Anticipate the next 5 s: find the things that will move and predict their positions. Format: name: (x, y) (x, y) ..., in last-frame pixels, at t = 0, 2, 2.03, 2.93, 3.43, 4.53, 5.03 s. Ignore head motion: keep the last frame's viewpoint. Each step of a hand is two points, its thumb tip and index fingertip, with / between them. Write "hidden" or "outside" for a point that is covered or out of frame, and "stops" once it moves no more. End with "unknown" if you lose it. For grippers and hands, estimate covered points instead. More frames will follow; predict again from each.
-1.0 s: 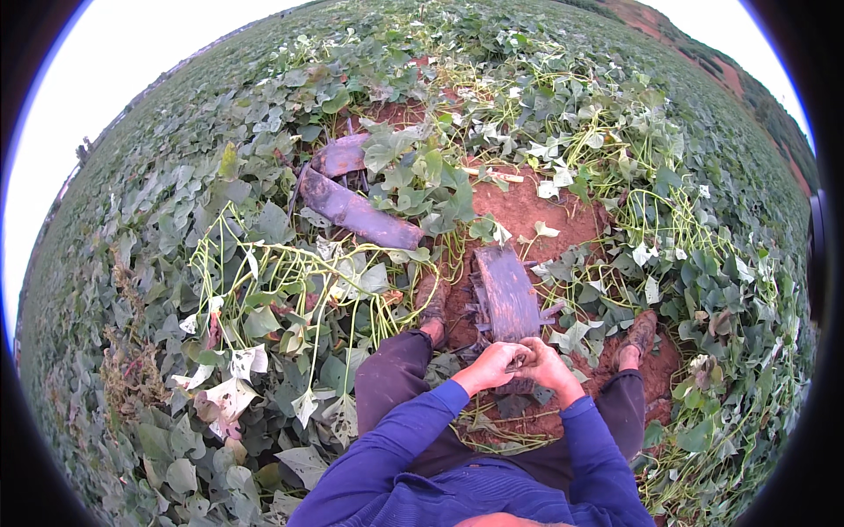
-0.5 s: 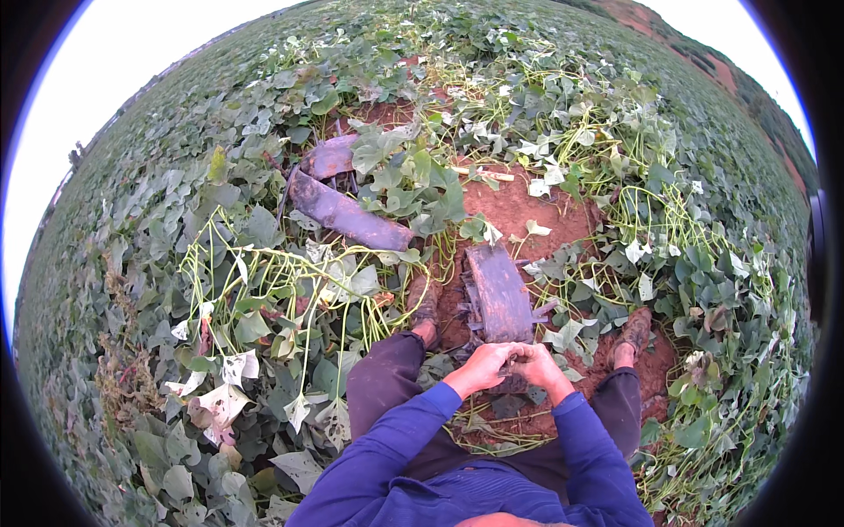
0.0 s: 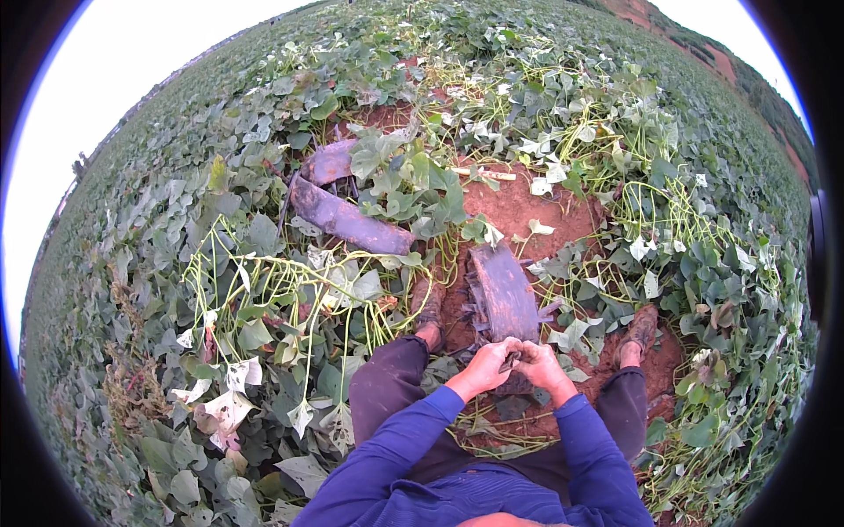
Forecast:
left hand: (516, 361)/(522, 347) (503, 351)/(503, 340) (503, 351)/(503, 340) (515, 357)/(514, 347) (507, 357)/(507, 348) (510, 360)/(508, 351) (500, 353)/(494, 358)
right hand: (512, 363)/(510, 350) (508, 355)/(514, 347) (508, 356)/(514, 347) (514, 355)/(516, 351) (509, 356)/(511, 348) (519, 351)/(522, 350) (523, 343)/(524, 345)

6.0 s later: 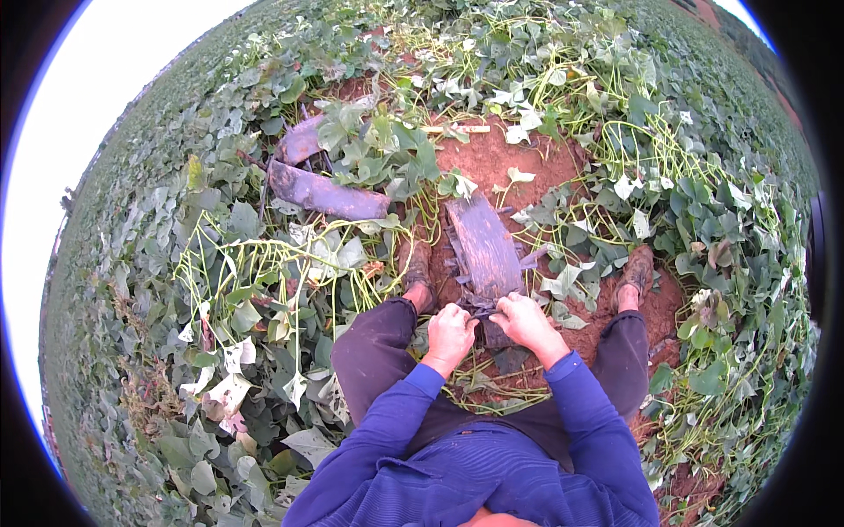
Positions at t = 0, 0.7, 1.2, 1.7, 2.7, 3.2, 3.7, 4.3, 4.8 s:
thin dark tying strap: (480, 312) (490, 310) (491, 311) (500, 314) (497, 307) (500, 310) (502, 309) (500, 299) (478, 306)
left hand: (475, 322)/(467, 319) (495, 320)/(481, 304) (490, 326)/(478, 294) (488, 333)/(489, 308) (494, 320)/(492, 299) (503, 320)/(496, 306) (497, 318)/(492, 301) (497, 313)/(491, 296) (480, 317)/(462, 289)
right hand: (493, 318)/(501, 310) (499, 303)/(502, 315) (501, 293)/(505, 301) (500, 324)/(506, 336) (506, 300)/(510, 317) (507, 300)/(514, 317) (509, 300)/(516, 317) (510, 294)/(517, 309) (493, 300)/(502, 303)

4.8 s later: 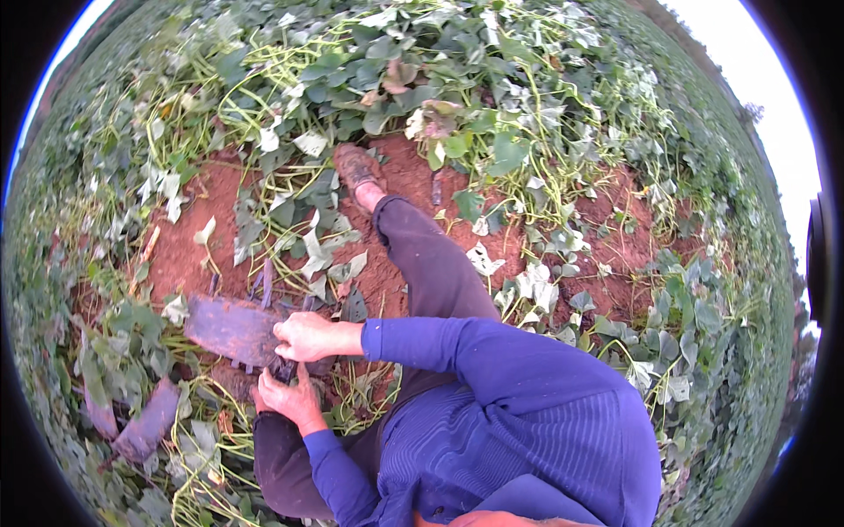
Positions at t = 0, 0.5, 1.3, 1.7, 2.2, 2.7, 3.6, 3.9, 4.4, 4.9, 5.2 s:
bundle of dark curved strips: (251, 333) (243, 336) (244, 322) (244, 318) (242, 320) (249, 322) (252, 314) (253, 313) (249, 315) (251, 323) (249, 327)
left hand: (299, 363)/(264, 368) (289, 368)/(283, 359) (312, 343)/(299, 350) (314, 338)/(305, 341) (325, 352)/(323, 354) (327, 361)/(298, 367) (291, 341)/(269, 347) (291, 339)/(267, 347) (287, 341)/(266, 342) (289, 349)/(261, 348) (288, 355)/(257, 349)
right hand: (281, 351)/(291, 341) (259, 372)/(258, 359) (250, 304)/(271, 311) (246, 283)/(266, 298) (245, 288)/(262, 303) (266, 284)/(270, 288) (319, 321)/(311, 294) (321, 327)/(309, 294) (307, 328)/(295, 290) (308, 339)/(293, 299) (307, 342)/(293, 303)

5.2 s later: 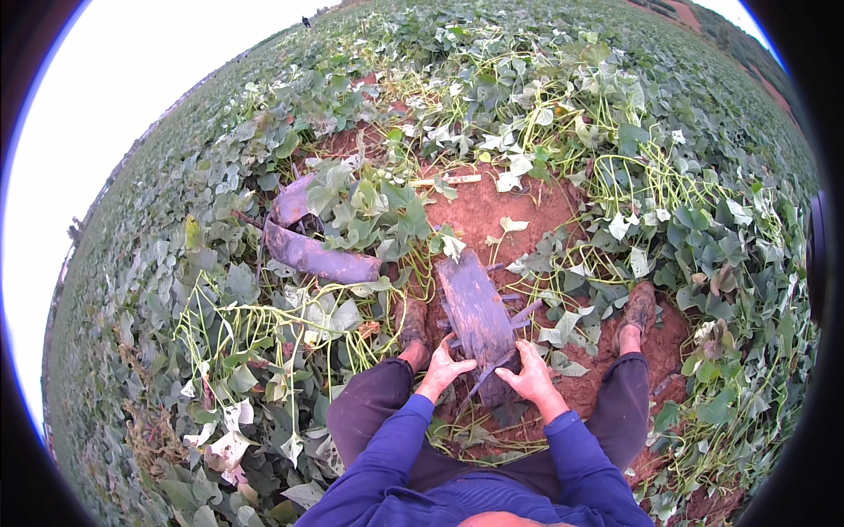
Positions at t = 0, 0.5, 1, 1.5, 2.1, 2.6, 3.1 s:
bundle of dark curved strips: (477, 316) (472, 323) (472, 321) (475, 320) (473, 321) (472, 321) (466, 329)
left hand: (476, 362)/(459, 331) (469, 353)/(452, 335) (472, 350)/(453, 336) (476, 350)/(456, 338) (474, 351)/(456, 337) (474, 350)/(458, 338) (458, 349)/(450, 334)
right hand: (497, 373)/(520, 341) (491, 376)/(512, 346) (493, 375)/(511, 346) (503, 368)/(514, 347) (501, 376)/(515, 346) (500, 377)/(514, 347) (554, 348)/(562, 330)

